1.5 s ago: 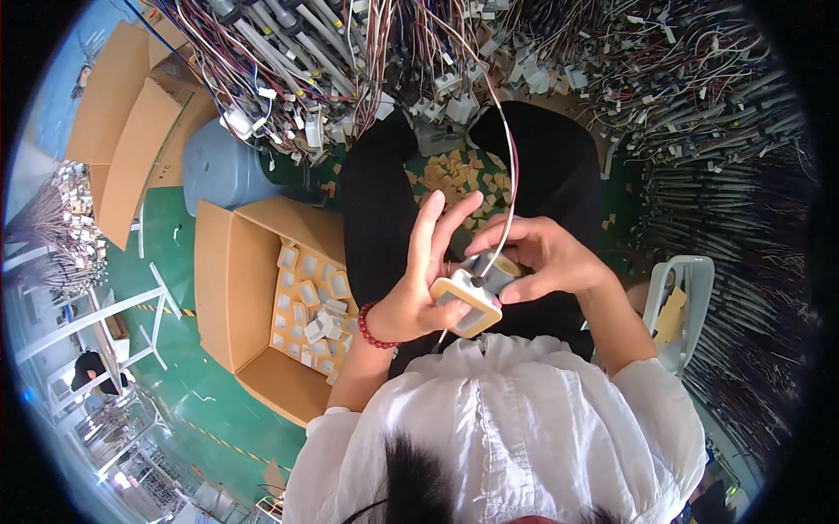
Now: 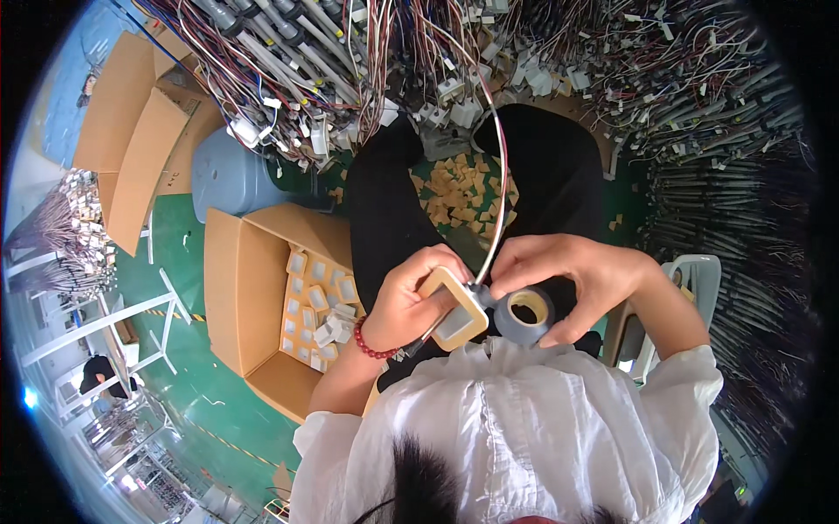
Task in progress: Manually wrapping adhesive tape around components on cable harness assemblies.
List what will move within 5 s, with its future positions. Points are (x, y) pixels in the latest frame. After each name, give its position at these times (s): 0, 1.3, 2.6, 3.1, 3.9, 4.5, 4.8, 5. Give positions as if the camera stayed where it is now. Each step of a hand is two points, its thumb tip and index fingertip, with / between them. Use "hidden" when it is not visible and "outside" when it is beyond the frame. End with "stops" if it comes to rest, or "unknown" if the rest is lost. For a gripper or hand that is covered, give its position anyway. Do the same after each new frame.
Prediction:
gray tape roll: (524, 314) (487, 271) (470, 260) (501, 297) (499, 293) (485, 270) (500, 267) (515, 281)
white plastic housing with tan rim: (454, 308) (458, 308) (454, 304) (456, 305) (439, 315) (443, 317) (450, 306) (455, 280)
left hand: (464, 297)/(462, 280) (453, 295)/(433, 296) (442, 291)/(427, 301) (437, 293)/(426, 307) (444, 302)/(426, 303) (454, 305)/(436, 304) (443, 289)/(451, 278) (434, 263)/(454, 257)
right hand: (549, 343)/(496, 301) (502, 308)/(467, 246) (501, 298)/(479, 239) (504, 320)/(487, 300) (499, 305)/(478, 287) (481, 297)/(452, 268) (486, 294)/(474, 282) (504, 297)/(501, 303)

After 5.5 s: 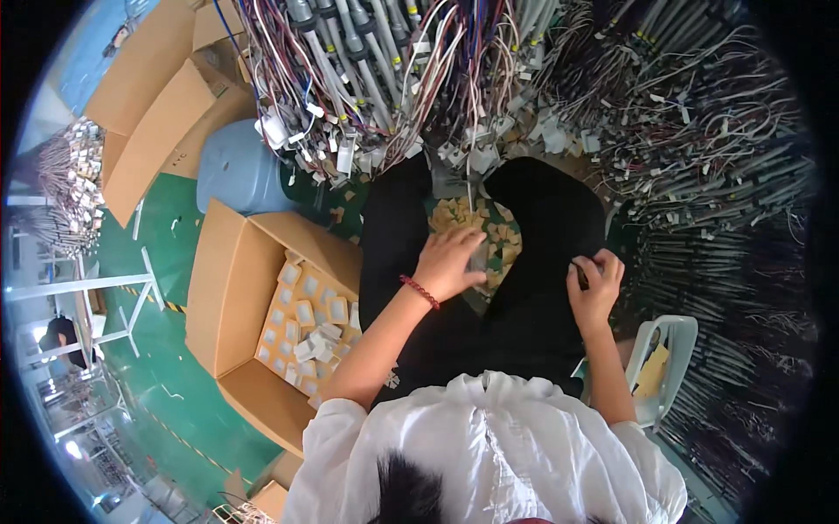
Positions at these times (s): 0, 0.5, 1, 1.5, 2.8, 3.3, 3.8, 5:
white plastic housing with tan rim: hidden hidden hidden hidden (314, 284) (425, 308) (442, 317) (451, 322)
red and white harness wire: hidden hidden (428, 92) (436, 151) (430, 202) (527, 206) (527, 213) (532, 207)
left hand: (479, 271)/(479, 231) (422, 140)/(408, 136) (401, 142)/(399, 138) (412, 262)/(413, 253) (300, 293)/(312, 280) (436, 320)/(423, 294) (451, 311)/(423, 290) (448, 318)/(454, 311)
right hand: (577, 267)/(580, 260) (570, 275)/(575, 259) (565, 283)/(573, 257) (433, 217)/(424, 215) (424, 289)/(425, 279) (468, 296)/(482, 280) (481, 303)/(495, 290) (476, 314)/(481, 305)

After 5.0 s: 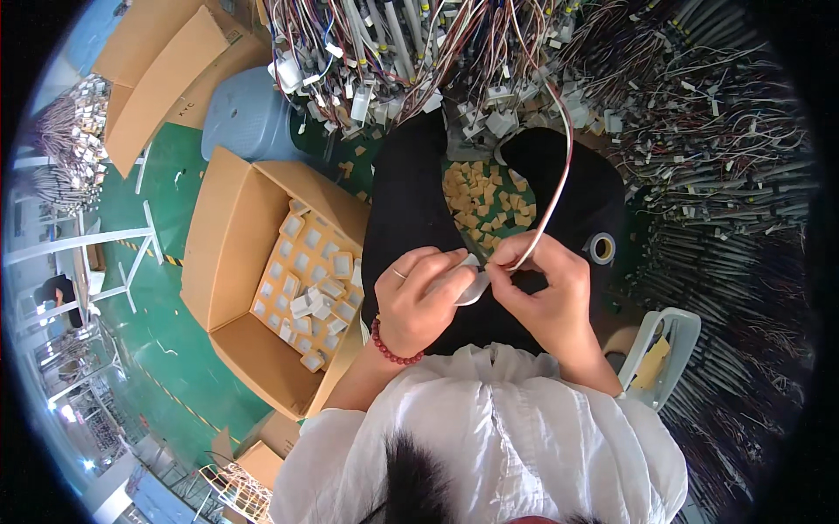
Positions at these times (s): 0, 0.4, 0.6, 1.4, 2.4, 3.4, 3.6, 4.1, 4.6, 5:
white plastic housing with tan rim: (467, 279) (474, 289) (464, 285) (465, 261) (525, 188) (527, 192) (508, 184) (486, 189) (486, 189) (517, 195)
red and white harness wire: (568, 164) (554, 166) (536, 161) (536, 174) (502, 214) (512, 222) (492, 223) (486, 198) (490, 196) (517, 158)
left hand: (462, 275)/(472, 267) (470, 283)/(457, 244) (459, 275)/(447, 232) (467, 264)/(461, 258) (463, 292)/(469, 277) (458, 271)/(481, 232) (445, 281)/(475, 241) (416, 302)/(447, 254) (425, 312)/(453, 265) (436, 273)/(434, 225)
right hand: (495, 273)/(503, 262) (487, 262)/(494, 251) (488, 243)/(485, 251) (476, 273)/(474, 235) (476, 255)/(468, 259) (468, 260)/(472, 252) (502, 231)/(508, 230) (476, 256)/(461, 243) (481, 263)/(471, 255) (485, 269)/(493, 266)

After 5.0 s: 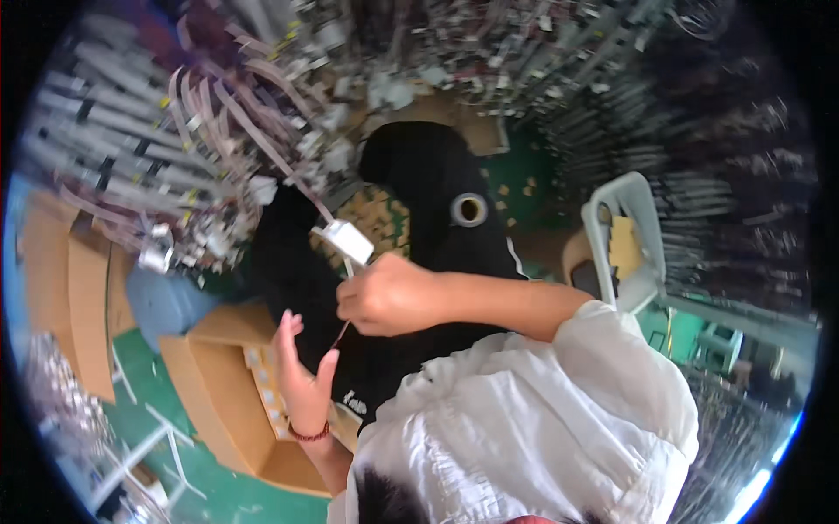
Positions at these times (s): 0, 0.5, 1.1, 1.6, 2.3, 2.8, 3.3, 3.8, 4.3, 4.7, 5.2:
white plastic housing with tan rim: (345, 241) (372, 232) (353, 228) (344, 228) (340, 240) (341, 240) (339, 241) (330, 246) (333, 240) (335, 238) (341, 239)
red and white harness wire: (321, 212) (341, 199) (347, 253) (339, 255) (345, 268) stops
gray adhesive foam pad: hidden hidden hidden (618, 279) (363, 310) (372, 311) (376, 305) (374, 304) (373, 305) (380, 287) (368, 284)
left hand: (334, 348)/(303, 315) (367, 312)/(369, 315) (351, 306)/(364, 299) (339, 304)/(352, 297) (353, 316)/(363, 306) (357, 317)/(362, 311) (365, 312)/(372, 304) (363, 312)/(368, 305) (362, 309)/(366, 300) (356, 307)/(361, 299) (357, 313)/(362, 307)
right hand: (364, 319)/(368, 313) (392, 314)/(394, 303) (617, 275)/(621, 269) (620, 279)/(621, 280) (376, 313)/(371, 300) (375, 300)/(379, 302) (380, 302)/(382, 300) (381, 299)/(382, 296) (382, 304)/(385, 303) (391, 281)/(391, 282) (382, 270)/(379, 276)

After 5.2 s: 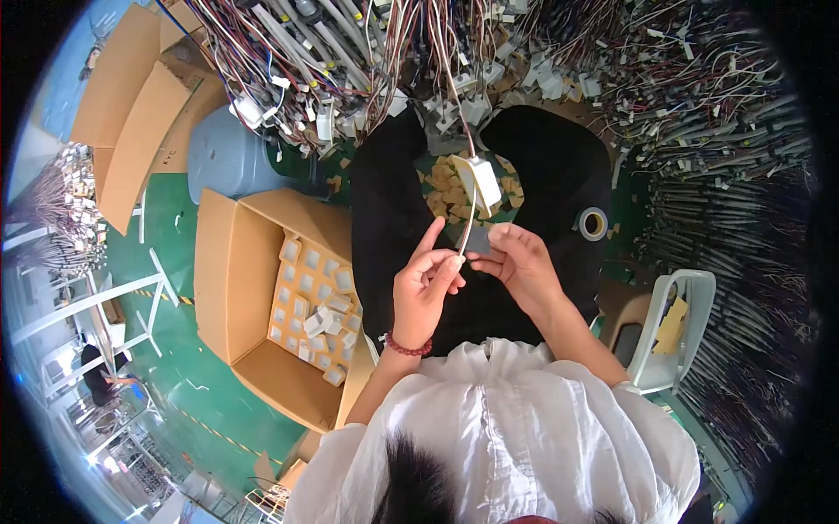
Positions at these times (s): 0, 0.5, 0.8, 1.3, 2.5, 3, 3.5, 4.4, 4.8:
white plastic housing with tan rim: (476, 185) (465, 184) (468, 184) (469, 188) (455, 273) (463, 304) (467, 294) (467, 282) (470, 277)
red and white harness wire: (472, 214) (468, 216) (472, 215) (476, 217) (457, 172) (496, 166) (512, 155) (511, 149) (534, 140)
gray adhesive foam pad: (477, 240) (466, 242) (471, 246) (474, 257) hidden hidden hidden hidden hidden
left hand: (455, 262)/(459, 258) (457, 262)/(465, 262) (461, 265)/(471, 271) (476, 272)/(478, 270) (450, 273)/(446, 231) (470, 302)/(432, 232) (473, 283)/(442, 221) (470, 289)/(452, 221) (476, 285)/(443, 209)
right hand: (498, 234)/(491, 238) (487, 234)/(479, 241) (495, 235)/(469, 234) (480, 246)/(466, 247) (503, 269)/(498, 253) (465, 264)/(468, 263) (472, 266)/(466, 257) (484, 280)/(473, 255) (486, 267)/(483, 256)

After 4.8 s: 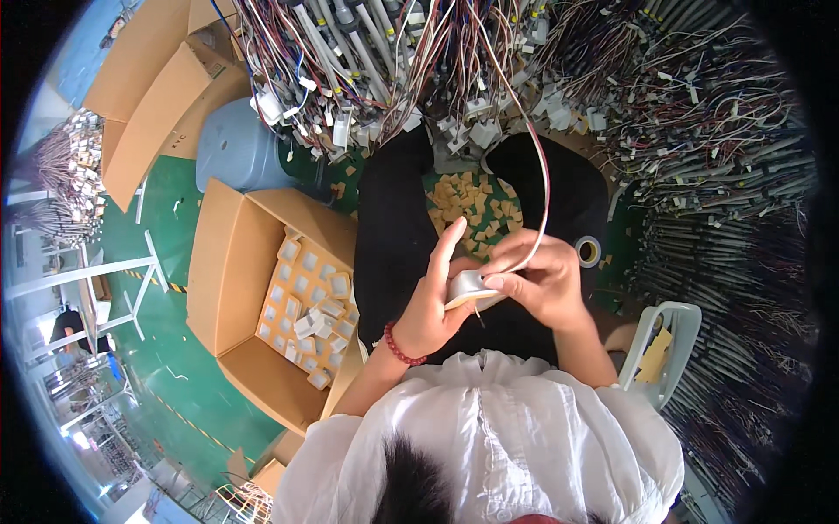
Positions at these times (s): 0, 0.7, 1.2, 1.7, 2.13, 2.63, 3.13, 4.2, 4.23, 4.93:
gray tape roll: (587, 252) (584, 251) (518, 299) (501, 295) (507, 310) (506, 297) (510, 333) (482, 252) (479, 255) (498, 309)
white plastic housing with tan rim: (472, 291) (479, 280) (478, 282) (470, 319) (465, 326) (463, 311) (449, 318) (451, 292) (450, 297) (438, 315)
red and white harness wire: (544, 170) (495, 178) (499, 182) (511, 193) (510, 197) (517, 192) (507, 197) (519, 186) (517, 188) (506, 191)
left hand: (477, 299)/(453, 225) (465, 274)/(477, 264) (497, 284)/(494, 280) (474, 328)/(446, 212) (466, 329)/(462, 211) (469, 314)/(470, 286) (450, 316)/(457, 294) (443, 290)/(426, 293) (442, 291)/(419, 296) (444, 300)/(417, 297)
right hand: (490, 282)/(487, 271) (578, 274)/(587, 230) (511, 331)/(510, 280) (508, 329)/(480, 271) (518, 350)/(484, 306) (511, 332)/(483, 261) (527, 366)/(487, 315) (516, 295)/(506, 285) (515, 300)/(509, 278) (512, 335)/(483, 294)

